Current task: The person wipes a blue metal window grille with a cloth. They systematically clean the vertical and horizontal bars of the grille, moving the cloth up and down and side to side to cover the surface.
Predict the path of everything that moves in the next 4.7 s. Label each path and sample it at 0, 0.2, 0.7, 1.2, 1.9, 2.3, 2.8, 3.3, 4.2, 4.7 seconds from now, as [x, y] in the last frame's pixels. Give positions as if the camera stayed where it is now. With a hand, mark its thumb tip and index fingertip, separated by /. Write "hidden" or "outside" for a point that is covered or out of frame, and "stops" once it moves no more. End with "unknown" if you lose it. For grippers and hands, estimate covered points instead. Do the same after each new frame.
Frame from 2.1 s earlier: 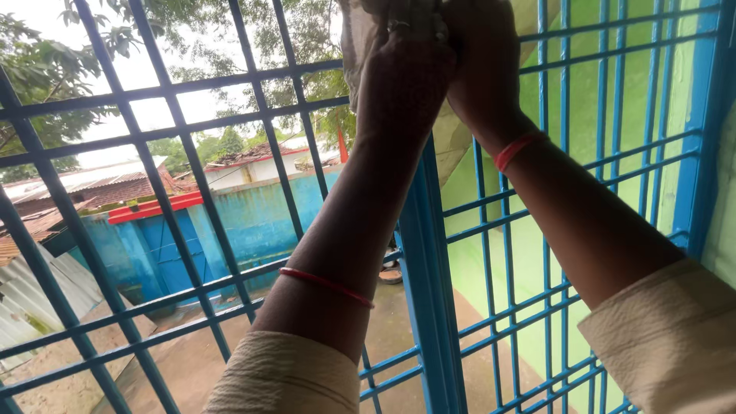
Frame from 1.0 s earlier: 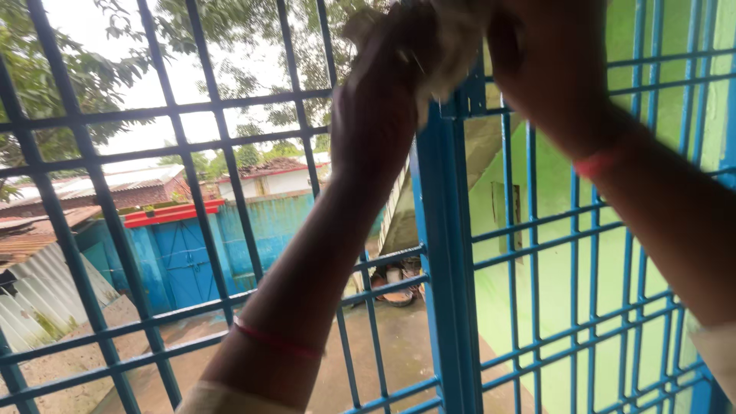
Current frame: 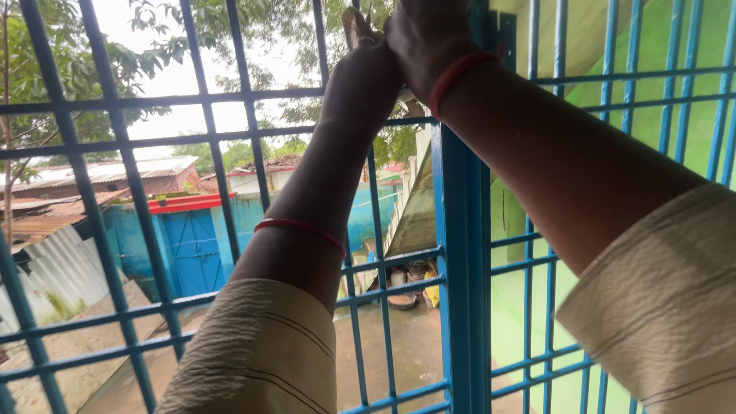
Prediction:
crumpled beige cleaning cloth: [362, 29] [367, 38] [378, 86] [384, 202] [382, 295] [376, 340] [343, 278] [351, 313] [356, 266] [356, 307]
left hand: [392, 64]/[391, 64] [383, 76]/[388, 74] [386, 125]/[386, 104] [385, 248]/[391, 209] [371, 328]/[378, 308] [359, 373]/[372, 349] [330, 296]/[313, 273] [338, 333]/[330, 311] [344, 274]/[328, 262] [356, 323]/[343, 310]
right hand: [421, 46]/[427, 41] [423, 63]/[431, 64] [418, 115]/[407, 94] [430, 227]/[413, 209] [419, 308]/[410, 295] [424, 358]/[413, 345] [357, 284]/[365, 265] [357, 322]/[368, 311] [361, 274]/[370, 252] [349, 326]/[364, 299]

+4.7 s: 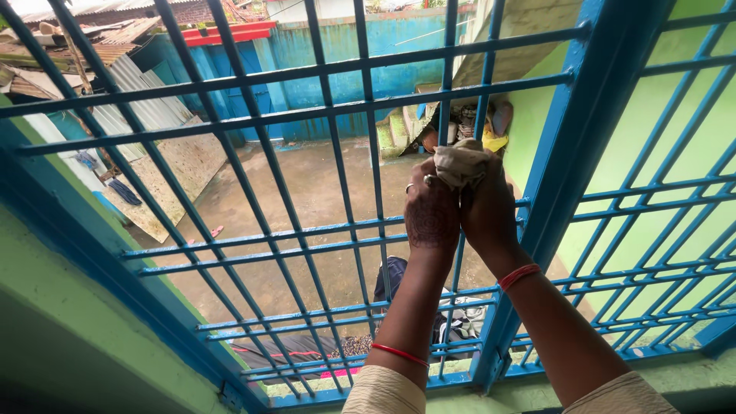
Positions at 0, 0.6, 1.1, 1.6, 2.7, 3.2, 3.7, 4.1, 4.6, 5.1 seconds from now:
crumpled beige cleaning cloth: [460, 163] [466, 160] [463, 142] [451, 176] [457, 179] [471, 114] [462, 144] [458, 180] [470, 114] [465, 157]
left hand: [456, 180]/[441, 165] [453, 175]/[436, 163] [458, 158]/[441, 139] [446, 187]/[431, 174] [446, 188]/[437, 178] [461, 132]/[439, 116] [460, 160]/[436, 141] [450, 193]/[436, 180] [462, 130]/[437, 116] [459, 178]/[442, 157]
right hand: [452, 182]/[474, 154] [467, 170]/[479, 145] [462, 159]/[474, 133] [455, 189]/[466, 168] [461, 195]/[473, 170] [472, 132]/[483, 112] [465, 166]/[475, 137] [461, 195]/[473, 173] [464, 131]/[479, 109] [458, 179]/[476, 155]

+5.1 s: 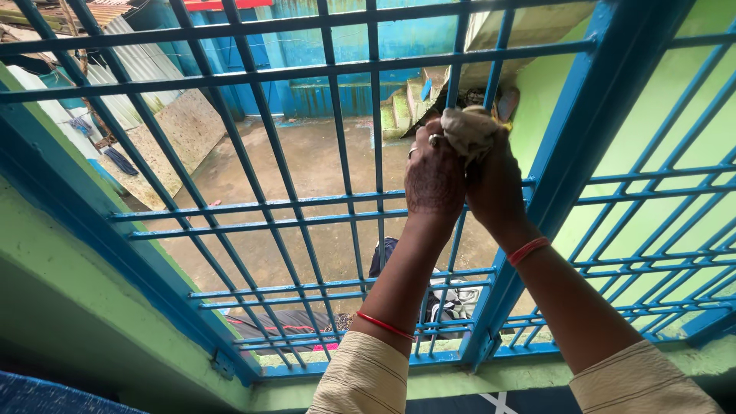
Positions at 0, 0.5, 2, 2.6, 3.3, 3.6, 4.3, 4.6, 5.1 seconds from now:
crumpled beige cleaning cloth: [470, 130] [469, 132] [484, 176] [432, 159] [364, 168] [357, 176] [331, 148] [342, 178] [271, 111]
left hand: [462, 152]/[446, 130] [458, 150]/[441, 129] [484, 185]/[493, 151] [423, 164]/[418, 137] [348, 168]/[346, 152] [328, 183]/[320, 171] [337, 158]/[321, 141] [335, 188]/[330, 172] [282, 126]/[246, 107]
right hand: [461, 153]/[482, 128] [473, 149]/[484, 126] [495, 194]/[496, 164] [463, 175]/[465, 145] [379, 173]/[373, 164] [383, 177]/[371, 153] [354, 165]/[342, 148] [360, 195]/[348, 183] [292, 143]/[292, 120]

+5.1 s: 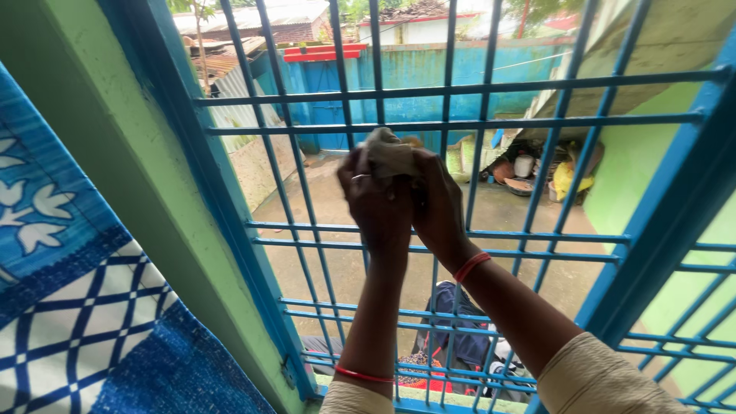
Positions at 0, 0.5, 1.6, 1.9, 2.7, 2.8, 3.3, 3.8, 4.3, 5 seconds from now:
crumpled beige cleaning cloth: [390, 155] [389, 195] [351, 184] [352, 196] [289, 177] [292, 192] [273, 168] [278, 171] [285, 204] [268, 215]
left hand: [396, 168]/[372, 150] [392, 207]/[379, 201] [353, 191]/[347, 194] [346, 201]/[342, 196] [291, 187]/[280, 184] [293, 199]/[282, 196] [274, 172]/[256, 168] [281, 179]/[268, 161] [274, 205]/[271, 200] [259, 228]/[252, 205]
right hand: [402, 182]/[406, 164] [396, 211]/[401, 205] [363, 201]/[368, 192] [365, 210]/[365, 199] [306, 198]/[302, 181] [308, 206]/[305, 190] [299, 179]/[288, 155] [298, 192]/[275, 172] [304, 217]/[284, 202] [290, 237]/[273, 226]

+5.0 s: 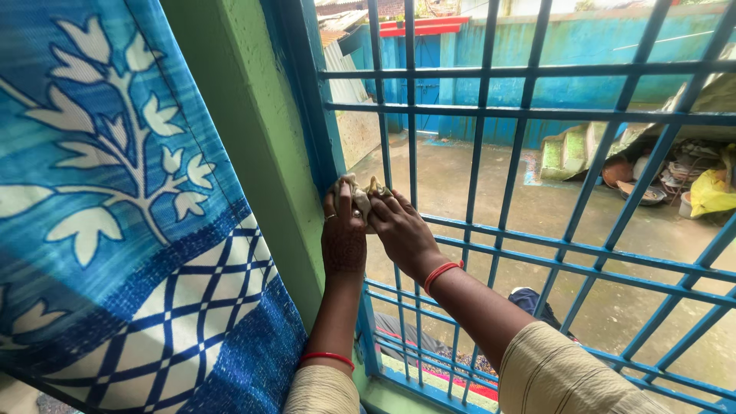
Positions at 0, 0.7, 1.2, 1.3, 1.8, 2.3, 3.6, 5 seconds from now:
crumpled beige cleaning cloth: [365, 198] [418, 221] [518, 237] [546, 239] [699, 256] outside outside [733, 237]
left hand: [354, 209]/[351, 186] [411, 235]/[406, 216] [497, 252]/[503, 224] [525, 257]/[531, 227] [673, 279]/[686, 256] [725, 266]/outside [720, 268]/[731, 249] [720, 259]/outside
right hand: [384, 222]/[368, 209] [449, 242]/[437, 235] [546, 260]/[538, 247] [572, 267]/[564, 252] [722, 286]/[716, 272] outside outside outside

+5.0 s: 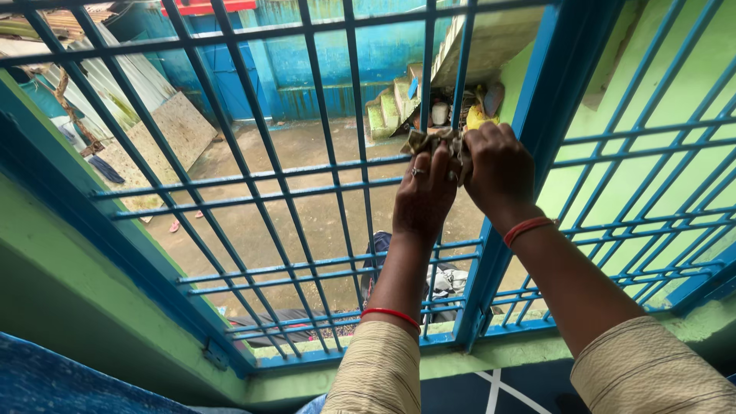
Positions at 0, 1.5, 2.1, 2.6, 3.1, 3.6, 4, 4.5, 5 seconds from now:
crumpled beige cleaning cloth: [446, 149] [424, 237] [417, 188] [429, 158] [426, 227] [415, 311] [426, 273] [418, 265] [430, 273]
left hand: [443, 169]/[447, 157] [409, 247]/[409, 227] [407, 201]/[403, 187] [414, 170]/[411, 156] [412, 248]/[417, 238] [407, 331]/[408, 321] [426, 279]/[411, 270] [412, 259]/[404, 259] [418, 273]/[414, 271]
right hand: [461, 147]/[473, 145] [450, 242]/[441, 224] [430, 200]/[433, 183] [441, 173]/[442, 151] [455, 238]/[446, 223] [437, 320]/[432, 303] [442, 283]/[443, 271] [438, 286]/[442, 271] [436, 289]/[446, 274]

